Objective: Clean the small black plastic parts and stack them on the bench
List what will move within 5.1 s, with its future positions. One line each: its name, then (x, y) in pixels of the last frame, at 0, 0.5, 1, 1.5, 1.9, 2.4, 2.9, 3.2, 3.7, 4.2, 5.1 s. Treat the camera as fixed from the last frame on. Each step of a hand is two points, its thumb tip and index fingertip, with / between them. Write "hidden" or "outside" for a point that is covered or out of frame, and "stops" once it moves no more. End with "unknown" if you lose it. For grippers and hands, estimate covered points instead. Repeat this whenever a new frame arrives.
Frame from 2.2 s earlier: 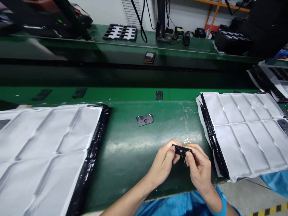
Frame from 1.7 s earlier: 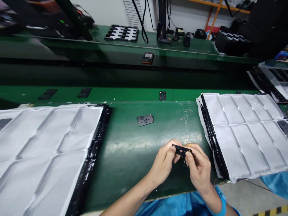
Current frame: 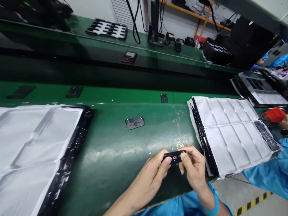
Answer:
small black plastic plate: (175, 157) (172, 160) (172, 163) (171, 161) (173, 157) (175, 153) (173, 156) (173, 157) (172, 158) (168, 162) (158, 161)
left hand: (172, 158)/(168, 169) (169, 160)/(167, 173) (164, 162)/(163, 177) (164, 170)/(162, 180) (168, 156)/(171, 161) (168, 153)/(174, 153) (168, 153)/(172, 156) (167, 152)/(170, 158) (168, 154)/(169, 163) (163, 155)/(160, 169) (153, 159)/(156, 163)
right hand: (182, 152)/(176, 154) (179, 154)/(175, 159) (179, 156)/(178, 163) (179, 156)/(175, 160) (181, 158)/(176, 156) (182, 153)/(178, 153) (180, 153)/(177, 155) (180, 155)/(176, 156) (178, 154)/(174, 155) (174, 154)/(171, 162) (161, 157)/(162, 162)

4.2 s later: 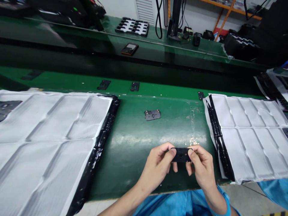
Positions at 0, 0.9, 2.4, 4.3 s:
small black plastic plate: (181, 155) (172, 153) (155, 118) (155, 118)
small black plastic plate: (104, 85) (104, 85) (121, 82) (191, 162)
left hand: (178, 148)/(174, 160) (168, 150)/(170, 154) (129, 84)/(126, 83) (175, 160)/(171, 167)
right hand: (188, 148)/(185, 156) (175, 150)/(175, 154) (177, 153)/(171, 154) (180, 154)/(172, 155)

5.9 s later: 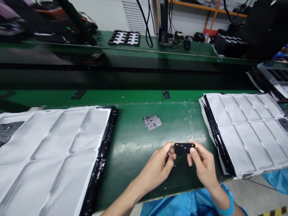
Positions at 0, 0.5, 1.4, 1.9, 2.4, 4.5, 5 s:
small black plastic plate: (184, 148) (182, 149) (180, 153) (173, 155) (174, 156) hidden (155, 125)
left hand: (176, 155)/(177, 156) (177, 145)/(179, 152) (172, 147)/(174, 159) unknown
right hand: (190, 147)/(186, 153) (189, 150)/(184, 143) (186, 152)/(179, 149) (184, 150)/(177, 150) (185, 150)/(178, 153) (179, 157)/(170, 151) (188, 150)/(182, 153)

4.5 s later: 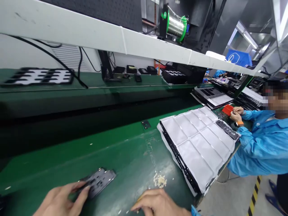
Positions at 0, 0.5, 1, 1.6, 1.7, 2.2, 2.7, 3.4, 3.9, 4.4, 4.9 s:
small black plastic plate: outside outside outside (122, 205) (128, 204) (143, 200) (144, 200) (141, 201) (141, 201) (143, 197) (141, 198)
right hand: (145, 212)/(129, 214) (154, 195)/(146, 206) unknown

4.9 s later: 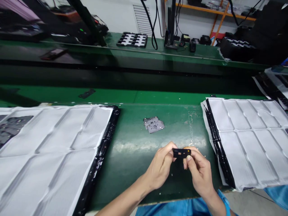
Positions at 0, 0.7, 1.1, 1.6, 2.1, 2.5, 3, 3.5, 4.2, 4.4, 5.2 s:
small black plastic plate: (182, 153) (182, 153) (184, 152) (185, 152) (184, 152) (185, 152) (184, 153) (182, 152) (187, 148) (180, 149) (175, 146)
left hand: (172, 149)/(174, 160) (173, 148)/(176, 159) (177, 151)/(181, 161) (177, 154)/(183, 159) (175, 148)/(178, 161) (177, 149)/(180, 161) (177, 150)/(178, 161) (174, 146)/(175, 159) (176, 155)/(177, 158) (176, 149)/(177, 154) (174, 146)/(176, 155)
right hand: (188, 154)/(185, 167) (189, 156)/(184, 167) (192, 154)/(188, 166) (193, 154)/(190, 165) (192, 156)/(188, 166) (193, 154)/(189, 167) (190, 155)/(188, 170) (188, 156)/(185, 172) (192, 150)/(189, 165) (190, 150)/(185, 161) (195, 147)/(189, 142)

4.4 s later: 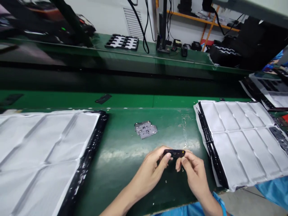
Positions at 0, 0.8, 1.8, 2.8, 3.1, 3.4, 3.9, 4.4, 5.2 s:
small black plastic plate: (174, 154) (169, 151) (177, 154) (172, 162) (170, 163) (171, 165) (170, 167) (169, 169) (166, 165)
left hand: (170, 154)/(171, 160) (168, 152)/(170, 161) (174, 155)/(177, 166) (165, 156)/(168, 172) (163, 154)/(165, 170) (164, 162)/(167, 179) (163, 162)/(162, 176) (161, 165)/(160, 183) (158, 163)/(160, 168)
right hand: (183, 154)/(179, 166) (189, 151)/(183, 146) (184, 150)/(179, 151) (180, 158)/(174, 157) (178, 163)/(172, 159) (178, 159)/(175, 156) (177, 163)/(172, 160) (174, 159)/(170, 164) (171, 159)/(167, 159)

